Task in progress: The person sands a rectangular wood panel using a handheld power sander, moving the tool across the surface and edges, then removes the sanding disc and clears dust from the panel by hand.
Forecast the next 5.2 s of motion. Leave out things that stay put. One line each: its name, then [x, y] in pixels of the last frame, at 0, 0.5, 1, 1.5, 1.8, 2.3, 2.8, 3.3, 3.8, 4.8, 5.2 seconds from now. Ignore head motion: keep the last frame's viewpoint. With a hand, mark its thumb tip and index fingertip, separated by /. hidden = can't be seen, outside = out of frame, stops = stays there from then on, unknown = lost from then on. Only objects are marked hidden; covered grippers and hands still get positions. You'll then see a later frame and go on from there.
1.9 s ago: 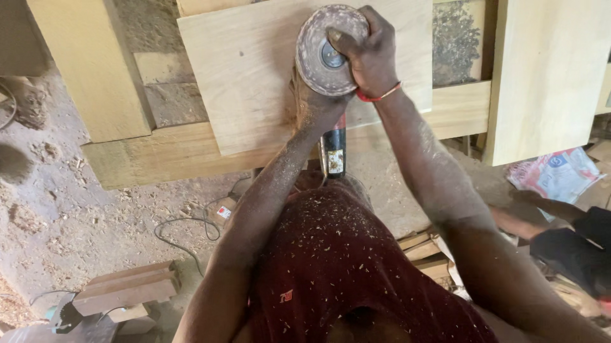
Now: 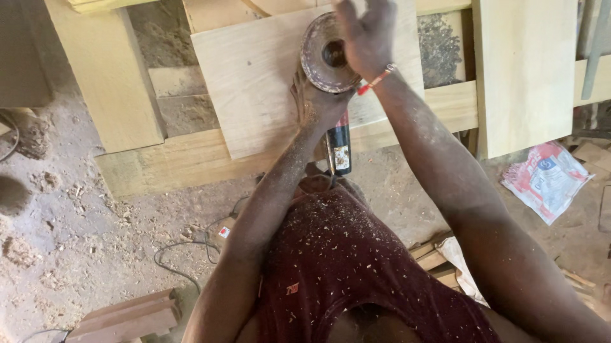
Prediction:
red and black power sander with yellow disc: [334, 96] [332, 107] [343, 106] [353, 122] [361, 127] [369, 117] [356, 111] [328, 125] [338, 120] [336, 128] [320, 131]
left hand: [362, 81]/[332, 55] [324, 107]/[308, 76] [317, 170]/[314, 145] [353, 198]/[346, 162] [359, 190]/[333, 151] [350, 177]/[334, 157] [355, 170]/[352, 158] [351, 158]/[347, 153] [360, 156]/[355, 152] [356, 165]/[356, 155] [341, 162]/[342, 157]

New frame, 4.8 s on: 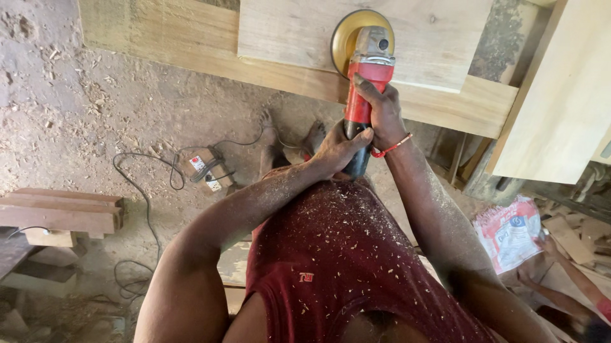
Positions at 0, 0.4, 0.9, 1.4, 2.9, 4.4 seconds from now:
red and black power sander with yellow disc: [367, 86] [348, 81] [417, 87] [464, 84] [314, 66] [331, 60]
left hand: [369, 133]/[366, 128] [355, 124]/[351, 125] [412, 133]/[402, 139] [458, 123]/[444, 131] [339, 122]/[324, 111] [353, 117]/[337, 103]
right hand: [360, 78]/[353, 83] [340, 72]/[337, 78] [413, 79]/[403, 83] [466, 72]/[451, 76] [300, 62]/[300, 62] [315, 54]/[314, 59]

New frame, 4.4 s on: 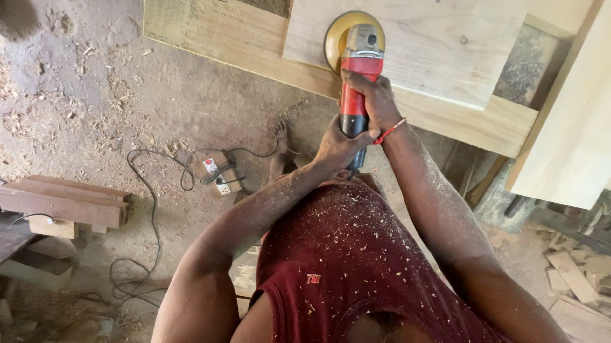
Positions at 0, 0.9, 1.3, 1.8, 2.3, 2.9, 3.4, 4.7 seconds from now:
red and black power sander with yellow disc: [359, 80] [399, 81] [365, 68] [462, 111] [480, 113] [467, 115] [479, 127] [499, 107]
left hand: [377, 135]/[360, 120] [405, 138]/[387, 124] [380, 124]/[362, 116] [451, 162]/[431, 150] [466, 163]/[444, 145] [453, 163]/[433, 148] [462, 173]/[440, 155] [478, 153]/[457, 138]
right hand: [346, 75]/[343, 78] [389, 77]/[383, 77] [351, 66]/[348, 64] [463, 103]/[452, 100] [478, 105]/[466, 101] [469, 108]/[458, 100] [478, 120]/[465, 116] [510, 96]/[493, 100]

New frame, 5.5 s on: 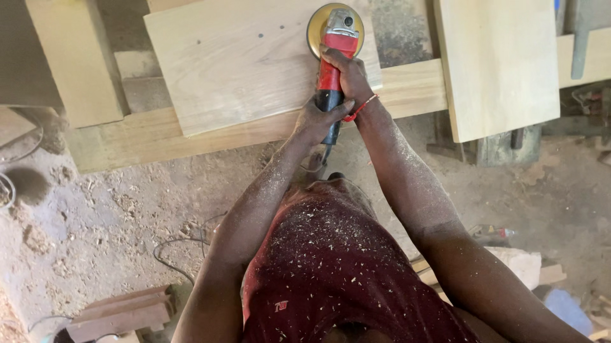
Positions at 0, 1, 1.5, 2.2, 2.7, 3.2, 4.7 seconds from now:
red and black power sander with yellow disc: [335, 59] [295, 59] [386, 45] [271, 61] [352, 26] [409, 34] [255, 61]
left hand: [352, 104]/[340, 102] [322, 102]/[312, 103] [401, 94]/[389, 87] [304, 98]/[297, 101] [377, 72]/[362, 78] [418, 84]/[407, 81] [288, 100]/[282, 101]
right hand: [324, 49]/[322, 59] [281, 55]/[281, 63] [375, 37]/[369, 41] [260, 60]/[253, 55] [340, 19]/[336, 28] [401, 21]/[392, 29] [243, 58]/[244, 64]

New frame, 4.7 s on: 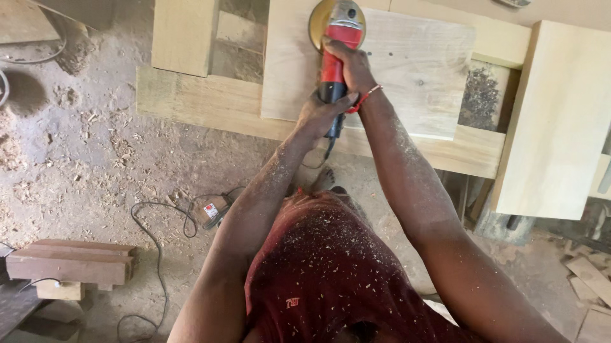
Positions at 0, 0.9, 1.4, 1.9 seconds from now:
red and black power sander with yellow disc: [339, 51] [409, 70] [451, 113] [386, 92]
left hand: [355, 98]/[342, 98] [416, 117]/[396, 117] [443, 158]/[427, 139] [392, 139]/[375, 131]
right hand: [331, 44]/[323, 50] [405, 58]/[393, 67] [454, 99]/[442, 100] [381, 82]/[374, 90]

